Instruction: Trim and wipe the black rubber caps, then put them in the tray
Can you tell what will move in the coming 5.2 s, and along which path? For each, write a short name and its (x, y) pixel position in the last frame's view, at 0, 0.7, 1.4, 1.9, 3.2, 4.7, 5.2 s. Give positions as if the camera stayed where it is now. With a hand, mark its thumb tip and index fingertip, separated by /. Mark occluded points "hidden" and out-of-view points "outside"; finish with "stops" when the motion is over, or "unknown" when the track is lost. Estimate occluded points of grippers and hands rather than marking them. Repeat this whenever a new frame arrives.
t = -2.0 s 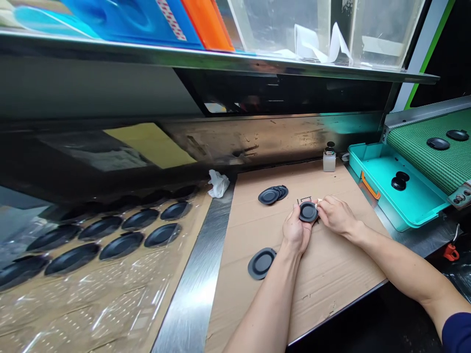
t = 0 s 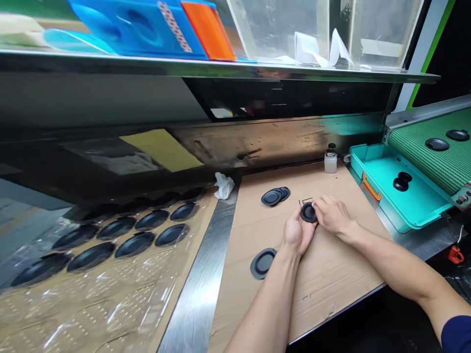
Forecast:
black rubber cap: (309, 212) (298, 215) (319, 224) (306, 216) (306, 209) (302, 213) (311, 211)
round cream sponge pad: (330, 208) (330, 208) (330, 208) (330, 208) (321, 205) stops
white cloth-wrapped trimming tool: (313, 203) (328, 195) (320, 204) (356, 192) (357, 205) stops
left hand: (299, 206)/(309, 202) (287, 207)/(311, 205) (309, 204)/(327, 219) (295, 205)/(317, 205) (298, 205)/(308, 198) (290, 208)/(302, 200) (324, 219)/(298, 195)
right hand: (314, 209)/(314, 211) (326, 194)/(324, 193) (318, 212)/(318, 217) (335, 196)/(335, 197) (312, 213)/(318, 196) (320, 201)/(319, 196) (322, 203)/(321, 201)

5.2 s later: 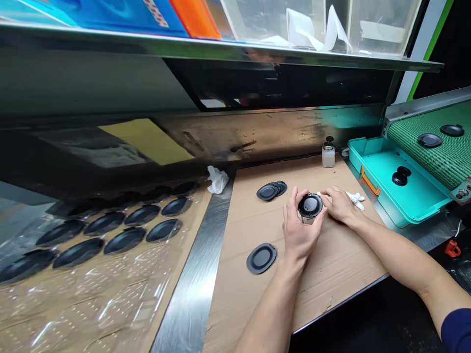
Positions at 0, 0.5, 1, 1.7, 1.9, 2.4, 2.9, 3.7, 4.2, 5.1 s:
black rubber cap: (310, 205) (314, 207) (318, 218) (249, 215) (235, 192) (245, 258) (260, 258) (276, 245) (274, 242) (264, 249)
left hand: (323, 213)/(296, 188) (325, 209)/(309, 196) (326, 219)/(318, 211) (275, 211)/(263, 198) (263, 189)/(244, 182) (283, 255)/(272, 238) (291, 262)/(284, 230) (275, 258)/(253, 222) (269, 259)/(236, 221) (268, 257)/(236, 227)

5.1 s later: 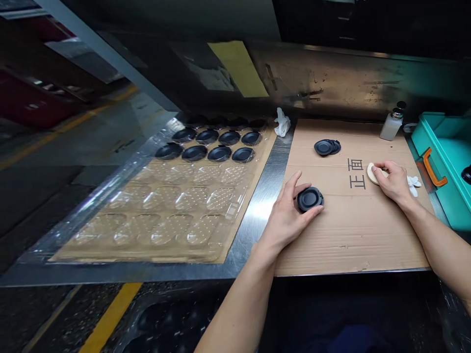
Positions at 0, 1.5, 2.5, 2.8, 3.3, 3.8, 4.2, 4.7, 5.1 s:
black rubber cap: outside outside outside (393, 165) (363, 169) stops
round cream sponge pad: (372, 173) (364, 174) (367, 175) (368, 175) (370, 167) (366, 164) (354, 180) (387, 160) (371, 175)
right hand: (375, 168)/(374, 167) (368, 171)/(366, 171) (367, 174)/(364, 174) (367, 176)/(367, 174) (364, 174)/(366, 160) (359, 177)/(357, 166) (359, 179)/(356, 170) (378, 168)/(384, 151) (369, 179)/(365, 168)

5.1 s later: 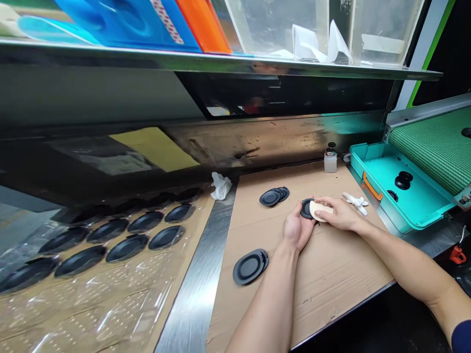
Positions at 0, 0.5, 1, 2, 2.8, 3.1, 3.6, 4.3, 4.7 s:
black rubber cap: (308, 208) (312, 211) (314, 210) (313, 213) (304, 208) (304, 209) (311, 213) (318, 217) (320, 219)
round cream sponge pad: (319, 210) (322, 212) (316, 197) (332, 195) (329, 199) (326, 207) (331, 211) hidden hidden
white cloth-wrapped trimming tool: (356, 202) (356, 202) (356, 202) (356, 202) (356, 202) (356, 202) (328, 198) (319, 204) (320, 205)
left hand: (301, 201)/(312, 198) (307, 203)/(318, 201) (304, 204)/(314, 200) (302, 204)/(315, 200) (291, 204)/(314, 201) (292, 204)/(314, 200) (300, 201)/(321, 204) (311, 199)/(325, 211) (315, 199)/(328, 216)
right hand: (317, 215)/(312, 205) (320, 210)/(316, 208) (314, 206)/(311, 199) (330, 195)/(330, 187) (328, 198)/(327, 191) (325, 201)/(325, 196) (334, 200)/(333, 200) (322, 206)/(320, 206) (322, 208)/(321, 209)

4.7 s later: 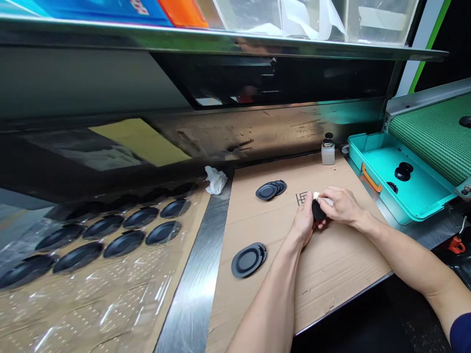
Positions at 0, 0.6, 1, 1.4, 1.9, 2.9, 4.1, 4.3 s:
black rubber cap: (318, 211) (321, 214) (321, 214) (322, 208) (316, 212) (307, 201) (303, 202) (302, 202)
round cream sponge pad: hidden hidden hidden hidden hidden (316, 194) (309, 202) (309, 200)
white cloth-wrapped trimming tool: (317, 196) (324, 196) (324, 196) (324, 194) (324, 198) (357, 197) stops
left hand: (313, 190)/(326, 207) (317, 192)/(326, 206) (317, 192)/(326, 206) (317, 192)/(326, 207) (309, 196)/(324, 204) (297, 194)/(308, 189) (301, 194)/(314, 186) (299, 196)/(312, 187)
right hand: (320, 199)/(319, 201) (323, 200)/(321, 204) (323, 200)/(320, 203) (322, 201)/(320, 204) (325, 198)/(324, 200) (313, 203)/(310, 196) (308, 208)/(312, 188) (309, 208)/(311, 188)

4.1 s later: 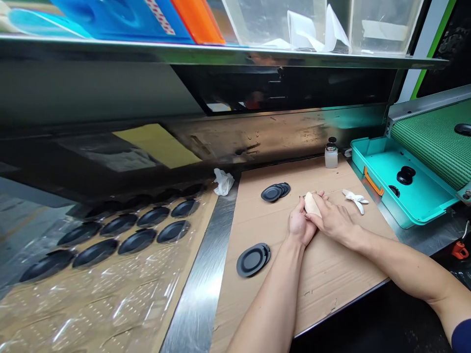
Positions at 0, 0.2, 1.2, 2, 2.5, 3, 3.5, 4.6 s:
round cream sponge pad: (312, 205) (312, 202) (330, 186) (329, 189) (320, 213) (329, 214) (326, 193) (321, 207)
left hand: (304, 196)/(317, 189) (302, 199)/(315, 190) (303, 197)/(316, 194) (286, 197)/(307, 192) (300, 193)/(318, 200) (297, 195)/(316, 199) (293, 196)/(311, 194) (309, 195)/(303, 191)
right hand: (311, 211)/(315, 191) (312, 210)/(314, 191) (327, 191)/(330, 178) (328, 191)/(328, 181) (320, 210)/(315, 206) (328, 210)/(319, 209) (326, 192)/(325, 187) (321, 205)/(321, 204)

